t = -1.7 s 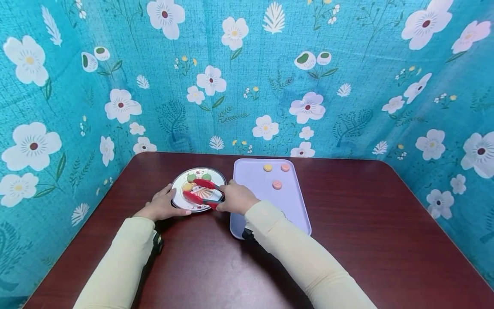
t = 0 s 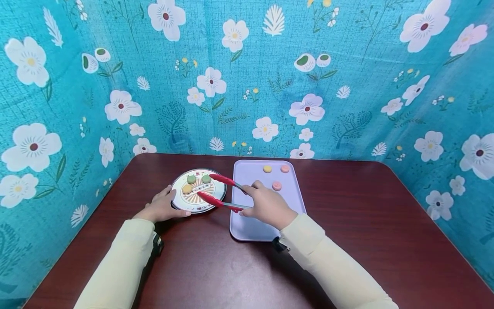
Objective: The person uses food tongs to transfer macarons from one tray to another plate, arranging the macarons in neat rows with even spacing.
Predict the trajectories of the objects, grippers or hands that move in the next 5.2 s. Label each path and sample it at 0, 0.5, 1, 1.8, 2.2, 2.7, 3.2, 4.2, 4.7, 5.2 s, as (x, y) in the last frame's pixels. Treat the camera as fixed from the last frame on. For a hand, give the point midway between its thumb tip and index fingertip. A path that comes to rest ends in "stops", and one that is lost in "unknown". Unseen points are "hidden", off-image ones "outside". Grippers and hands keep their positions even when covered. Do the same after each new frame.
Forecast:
red-tipped food tongs: (225, 192) (235, 191) (243, 192) (259, 197) (265, 199) (273, 200) (279, 200) (286, 198) (288, 196) (293, 196)
right hand: (245, 202) (255, 203) (263, 203) (278, 208) (284, 211) (293, 213) (299, 214) (305, 210) (308, 208) (311, 207)

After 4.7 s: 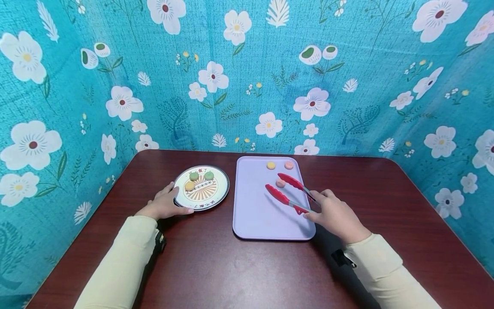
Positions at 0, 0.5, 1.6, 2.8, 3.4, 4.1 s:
red-tipped food tongs: (293, 194) (297, 194) (296, 186) (292, 180) (290, 178) (288, 176)
right hand: (313, 207) (316, 205) (315, 198) (310, 190) (308, 187) (304, 185)

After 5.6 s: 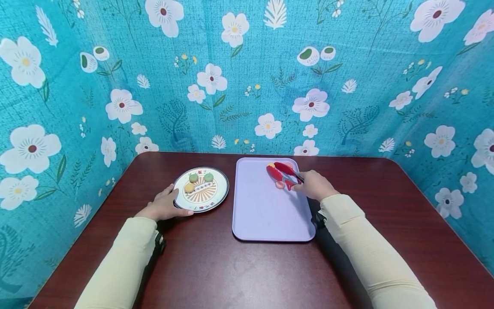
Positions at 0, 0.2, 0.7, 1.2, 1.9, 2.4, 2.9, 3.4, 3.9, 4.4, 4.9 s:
red-tipped food tongs: (286, 175) (286, 175) (287, 174) (287, 176) (286, 179) (281, 180) (277, 183) (272, 185) (267, 186) (262, 187) (258, 188)
yellow macaron: (271, 165) (271, 164) (272, 163) (271, 164) (268, 166) (262, 167) (258, 169) (252, 170) (248, 170) (242, 171) (237, 173)
right hand: (301, 182) (301, 182) (303, 182) (304, 184) (302, 188) (296, 191) (292, 193) (287, 195) (283, 195) (278, 195) (273, 198)

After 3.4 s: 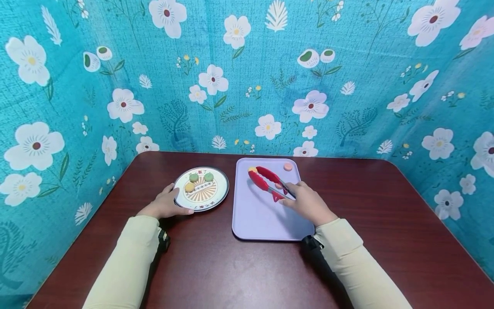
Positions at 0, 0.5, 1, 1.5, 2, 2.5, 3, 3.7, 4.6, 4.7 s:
red-tipped food tongs: (272, 185) (267, 185) (262, 186) (258, 188) (254, 189) (250, 189) (245, 190) (240, 192) (234, 191) (234, 191)
yellow macaron: (252, 170) (248, 170) (242, 171) (238, 172) (233, 173) (229, 175) (224, 177) (219, 179) (213, 180) (213, 180)
right hand: (287, 195) (282, 194) (277, 195) (273, 198) (268, 199) (265, 200) (260, 201) (254, 202) (249, 202) (249, 202)

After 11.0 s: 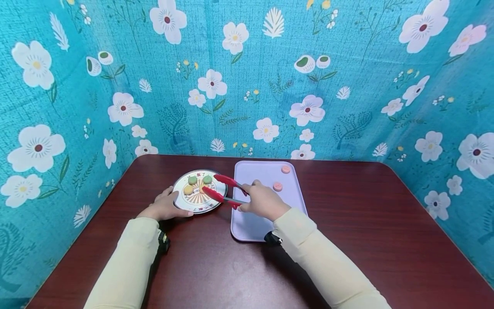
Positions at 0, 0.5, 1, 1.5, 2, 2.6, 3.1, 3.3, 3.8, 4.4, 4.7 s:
red-tipped food tongs: (227, 191) (230, 190) (237, 194) (241, 195) (247, 198) (256, 199) (263, 202) (266, 202) (272, 202) (278, 202) (281, 202)
right hand: (243, 201) (247, 202) (254, 207) (259, 208) (264, 210) (273, 212) (280, 214) (283, 214) (290, 215) (296, 215) (299, 215)

